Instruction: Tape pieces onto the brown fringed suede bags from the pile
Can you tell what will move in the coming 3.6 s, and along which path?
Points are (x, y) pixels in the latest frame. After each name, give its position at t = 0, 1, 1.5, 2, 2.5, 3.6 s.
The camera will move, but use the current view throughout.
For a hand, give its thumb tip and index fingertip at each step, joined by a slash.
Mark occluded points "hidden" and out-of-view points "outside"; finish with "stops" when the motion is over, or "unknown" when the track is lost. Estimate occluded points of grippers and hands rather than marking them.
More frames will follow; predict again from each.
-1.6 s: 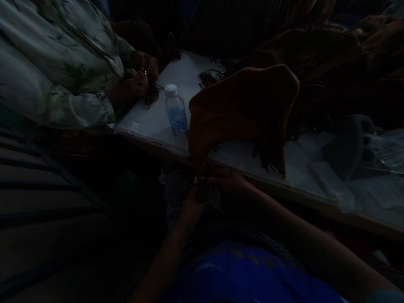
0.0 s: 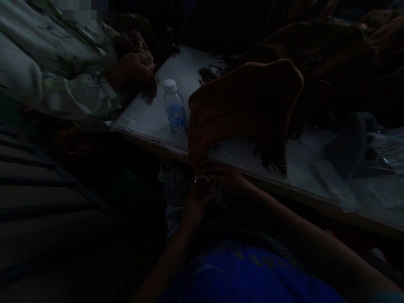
small translucent wrapping piece: (218, 196) (220, 195) (221, 192) (216, 171) (215, 174) (213, 166)
left hand: (216, 194)/(206, 179) (215, 187)/(206, 177) (216, 182)/(209, 172) (214, 175)/(215, 172) (215, 168)/(214, 166) (210, 166)/(211, 164)
right hand: (208, 177)/(208, 179) (209, 179)/(206, 178) (218, 180)/(217, 182) (217, 166)/(215, 169) (211, 164)/(209, 166) (216, 164)/(214, 166)

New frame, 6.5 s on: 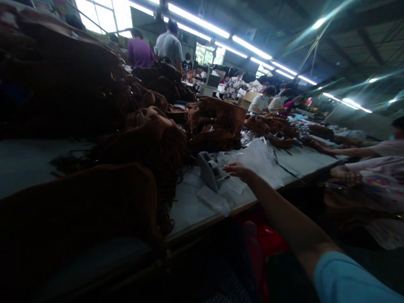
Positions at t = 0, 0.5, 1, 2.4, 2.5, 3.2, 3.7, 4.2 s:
brown fringed suede bag: hidden hidden (105, 210) (95, 220) stops
strip of clear tape: (223, 173) (229, 185) (195, 208) outside outside outside hidden hidden
right hand: (223, 168)/(225, 171) (228, 184)/(233, 188) (193, 215)/(197, 216) outside outside outside outside outside

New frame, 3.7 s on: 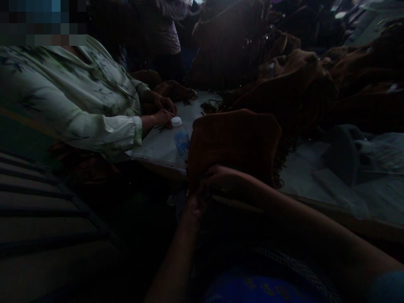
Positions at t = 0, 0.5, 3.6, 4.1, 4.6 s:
brown fringed suede bag: (234, 146) (234, 146) (243, 142) (246, 149) (244, 148)
left hand: (203, 183)/(202, 181) (203, 187)/(201, 184) (229, 151)/(232, 154) (237, 159)/(226, 160) unknown
right hand: (207, 184)/(205, 187) (207, 181)/(206, 184) (271, 182)/(279, 161) (282, 194)/(275, 188) (335, 177)/(325, 173)

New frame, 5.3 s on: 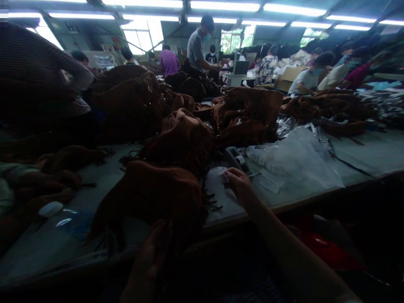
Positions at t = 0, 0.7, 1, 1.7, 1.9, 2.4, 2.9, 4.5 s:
small translucent wrapping piece: (216, 179) (176, 229) (178, 230) (172, 245) (175, 246) (186, 239) (183, 243) (179, 255)
left hand: (166, 224)/(163, 220) (165, 218)/(167, 222) (160, 224)/(163, 224) (169, 242)/(168, 238) (169, 241)/(169, 238) (170, 234)/(175, 233) (168, 235)/(174, 232) unknown
right hand: (224, 173)/(223, 177) (173, 223)/(169, 203) (176, 218)/(168, 207) (171, 227)/(162, 229) (173, 226)/(169, 229) (175, 228)/(173, 226) (176, 230)/(173, 222) (167, 243)/(180, 238)

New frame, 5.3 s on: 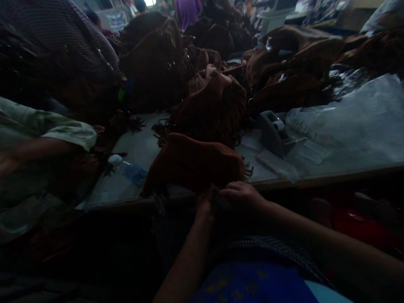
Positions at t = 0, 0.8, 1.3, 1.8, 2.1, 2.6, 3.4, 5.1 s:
left hand: (215, 185)/(216, 187) (215, 189)/(216, 190) (214, 196)/(214, 193) unknown
right hand: (224, 195)/(220, 195) (218, 190)/(220, 191) (219, 191)/(219, 192) (220, 194)/(220, 195) (223, 197)/(221, 196) (234, 209)/(231, 195) (224, 194)/(222, 194) (307, 132)/(302, 134)

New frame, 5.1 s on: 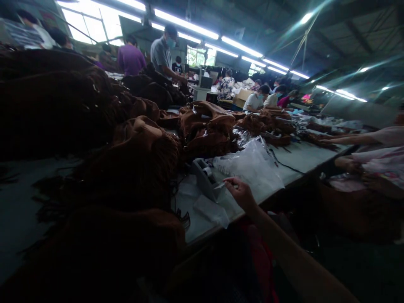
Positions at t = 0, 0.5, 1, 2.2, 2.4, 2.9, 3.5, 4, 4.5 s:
brown fringed suede bag: hidden hidden (100, 262) (102, 255) (105, 254) (108, 256) (111, 256) (109, 262) (106, 265)
small translucent wrapping piece: hidden hidden (154, 300) outside outside outside outside outside outside
strip of clear tape: (220, 186) (218, 181) (226, 191) (142, 295) (144, 295) (145, 297) outside outside outside
right hand: (224, 183)/(222, 184) (219, 178)/(221, 181) (226, 194)/(230, 197) (144, 288)/(153, 284) (145, 288)/(153, 284) (153, 290)/(155, 294) (150, 300)/(151, 301) outside/(149, 302) outside

